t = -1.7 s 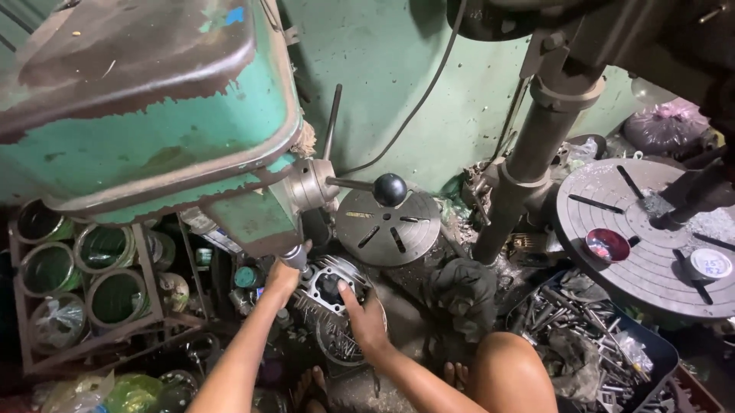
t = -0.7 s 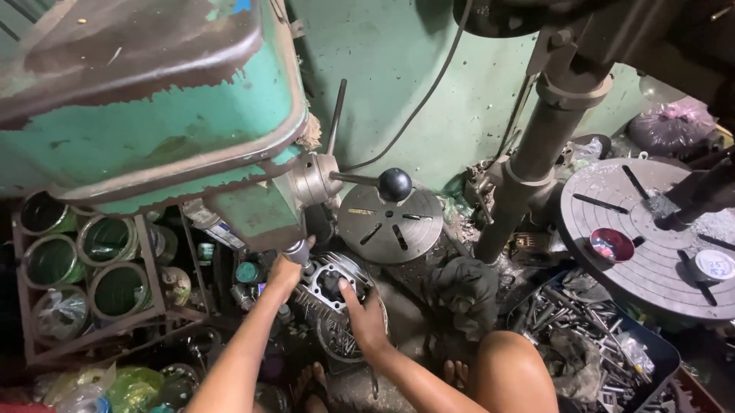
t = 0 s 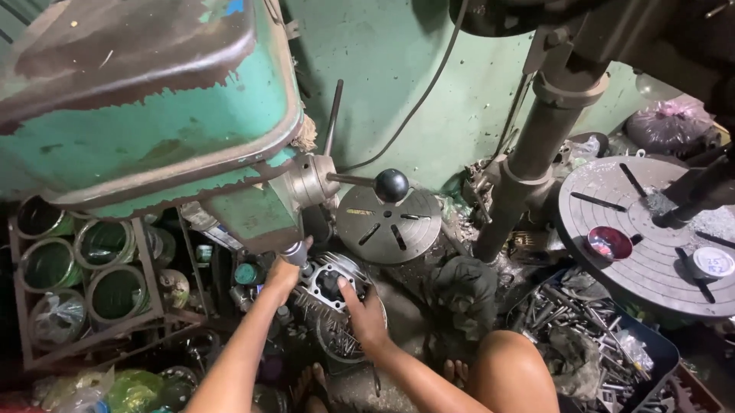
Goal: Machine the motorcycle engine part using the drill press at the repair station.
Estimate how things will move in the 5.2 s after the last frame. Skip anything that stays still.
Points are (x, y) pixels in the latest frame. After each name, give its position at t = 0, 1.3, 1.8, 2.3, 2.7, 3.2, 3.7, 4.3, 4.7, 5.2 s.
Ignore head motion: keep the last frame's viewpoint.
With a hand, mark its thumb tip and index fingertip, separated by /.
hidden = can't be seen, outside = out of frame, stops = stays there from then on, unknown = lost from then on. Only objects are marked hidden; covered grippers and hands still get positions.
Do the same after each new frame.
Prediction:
left hand: (311, 237)/(299, 238) (313, 245)/(306, 243) (309, 246)/(304, 241) (308, 244)/(311, 261) (308, 243)/(306, 250) (307, 243)/(310, 255) (307, 240)/(303, 248) (310, 241)/(304, 244) (308, 239)/(298, 244) (307, 242)/(311, 258)
right hand: (343, 281)/(353, 277) (344, 276)/(372, 282) (345, 276)/(352, 273) (345, 276)/(355, 272) (344, 278)/(361, 279) (345, 276)/(347, 273) stops

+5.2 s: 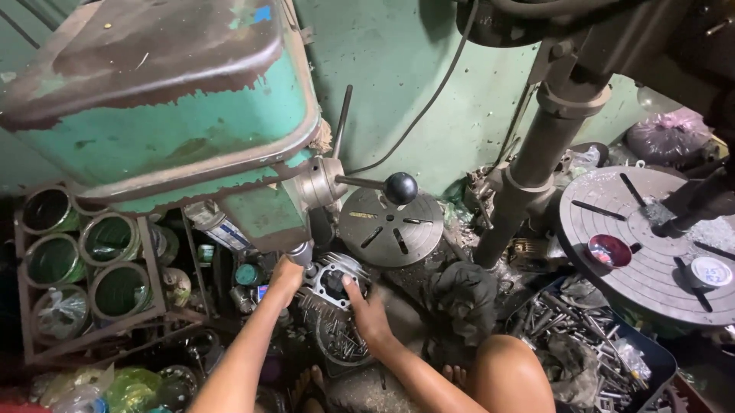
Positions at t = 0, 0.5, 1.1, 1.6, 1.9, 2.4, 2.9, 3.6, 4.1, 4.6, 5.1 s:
left hand: (311, 242)/(314, 259) (317, 241)/(306, 239) (314, 239)/(302, 242) (314, 238)/(304, 249) (313, 238)/(303, 245) (313, 237)/(303, 243) (317, 239)/(306, 238) (313, 240)/(307, 250) (312, 240)/(298, 248) (314, 240)/(306, 240) (315, 240)/(310, 238)
right hand: (348, 278)/(352, 273) (347, 281)/(377, 288) (345, 281)/(363, 284) (348, 276)/(356, 277) (348, 280)/(375, 285) (348, 278)/(366, 285) (349, 274)/(353, 273) (349, 280)/(366, 281) (348, 279)/(354, 280) (348, 275)/(351, 274) (348, 274)/(373, 279)

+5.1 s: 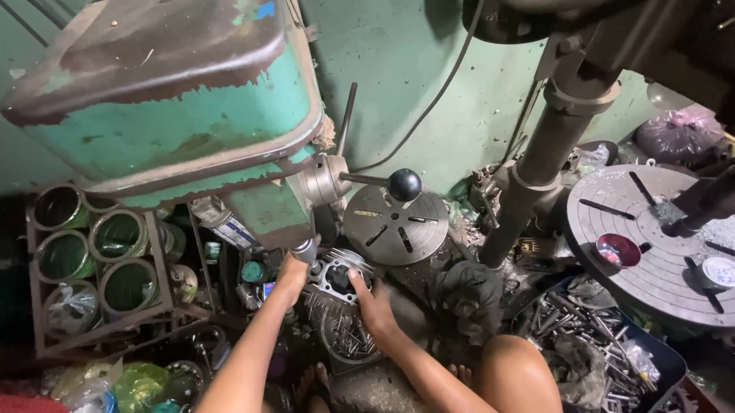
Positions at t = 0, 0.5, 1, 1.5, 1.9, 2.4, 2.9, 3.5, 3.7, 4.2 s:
left hand: (320, 236)/(315, 235) (319, 237)/(318, 239) (315, 250)/(318, 260) (319, 246)/(319, 259) (315, 247)/(317, 257) (318, 238)/(308, 240) (313, 247)/(313, 252) (317, 245)/(316, 255) (319, 247)/(321, 260) (314, 245)/(317, 261)
right hand: (352, 270)/(377, 276) (351, 273)/(367, 275) (354, 270)/(359, 269) (352, 267)/(374, 272) (354, 270)/(357, 266) (353, 272)/(358, 269) (354, 269)/(354, 265) (351, 270)/(368, 274) stops

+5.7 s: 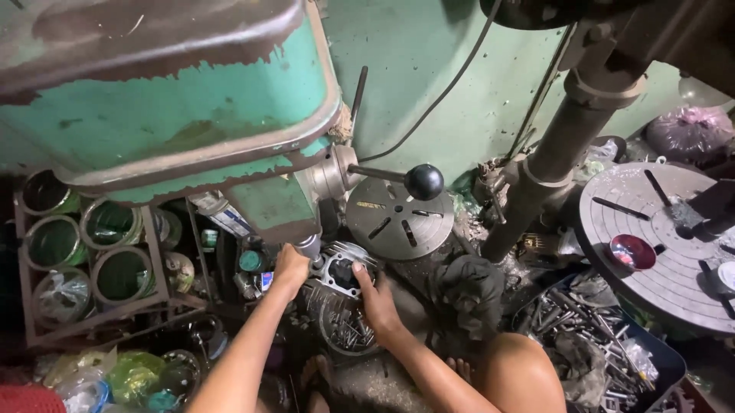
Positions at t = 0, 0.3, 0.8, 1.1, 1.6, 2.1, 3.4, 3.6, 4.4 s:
left hand: (316, 243)/(310, 250) (316, 238)/(306, 241) (315, 237)/(310, 244) (318, 225)/(315, 238) (320, 237)/(315, 250) (329, 231)/(323, 251) (319, 229)/(314, 229) (321, 230)/(318, 236) (316, 235)/(313, 243)
right hand: (356, 267)/(375, 273) (355, 267)/(371, 272) (357, 266)/(373, 269) (353, 263)/(366, 263) (352, 263)/(370, 269) (356, 265)/(374, 266) (357, 268)/(377, 270) (359, 265)/(382, 271) (357, 266)/(360, 262)

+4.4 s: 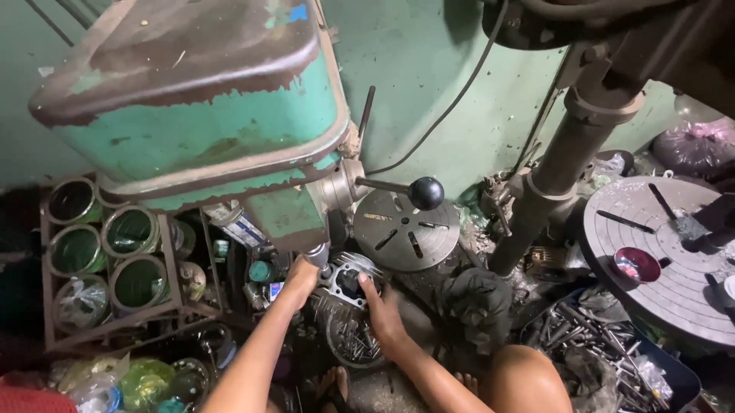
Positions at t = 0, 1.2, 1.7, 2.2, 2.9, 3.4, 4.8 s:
left hand: (323, 245)/(320, 253) (327, 243)/(324, 247) (331, 241)/(326, 239) stops
right hand: (362, 274)/(365, 272) (361, 279)/(380, 282) (361, 276)/(388, 285) (362, 277)/(374, 277) (362, 277)/(386, 285) (360, 283)/(365, 276) (364, 278)/(368, 278)

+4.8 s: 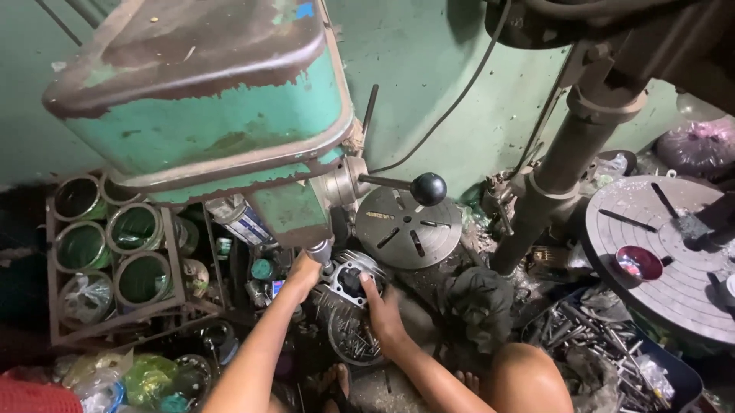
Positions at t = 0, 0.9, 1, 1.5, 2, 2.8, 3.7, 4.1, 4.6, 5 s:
finned aluminium motorcycle cylinder head: (353, 280) (350, 283) (350, 284) (351, 282) (351, 287) (341, 296) (343, 296) (339, 294) (342, 287) (348, 281)
small dark metal hand tool: hidden hidden hidden hidden hidden hidden (444, 289) (347, 308) hidden hidden
left hand: (333, 236)/(328, 235) (332, 236)/(327, 240) (334, 236)/(331, 238) (213, 196)/(221, 197) (206, 186)/(227, 174) (312, 279)/(330, 280) (312, 280)/(331, 282) (310, 281)/(327, 282) (326, 279)/(345, 284) (333, 297)/(349, 308)
right hand: (366, 274)/(370, 274) (360, 279)/(368, 276) (362, 277)/(371, 275) (362, 279)/(389, 288) (363, 285)/(383, 290) (447, 192)/(418, 204) (421, 262)/(399, 277) (337, 325)/(329, 331) (288, 331)/(304, 309) (313, 276)/(335, 295)

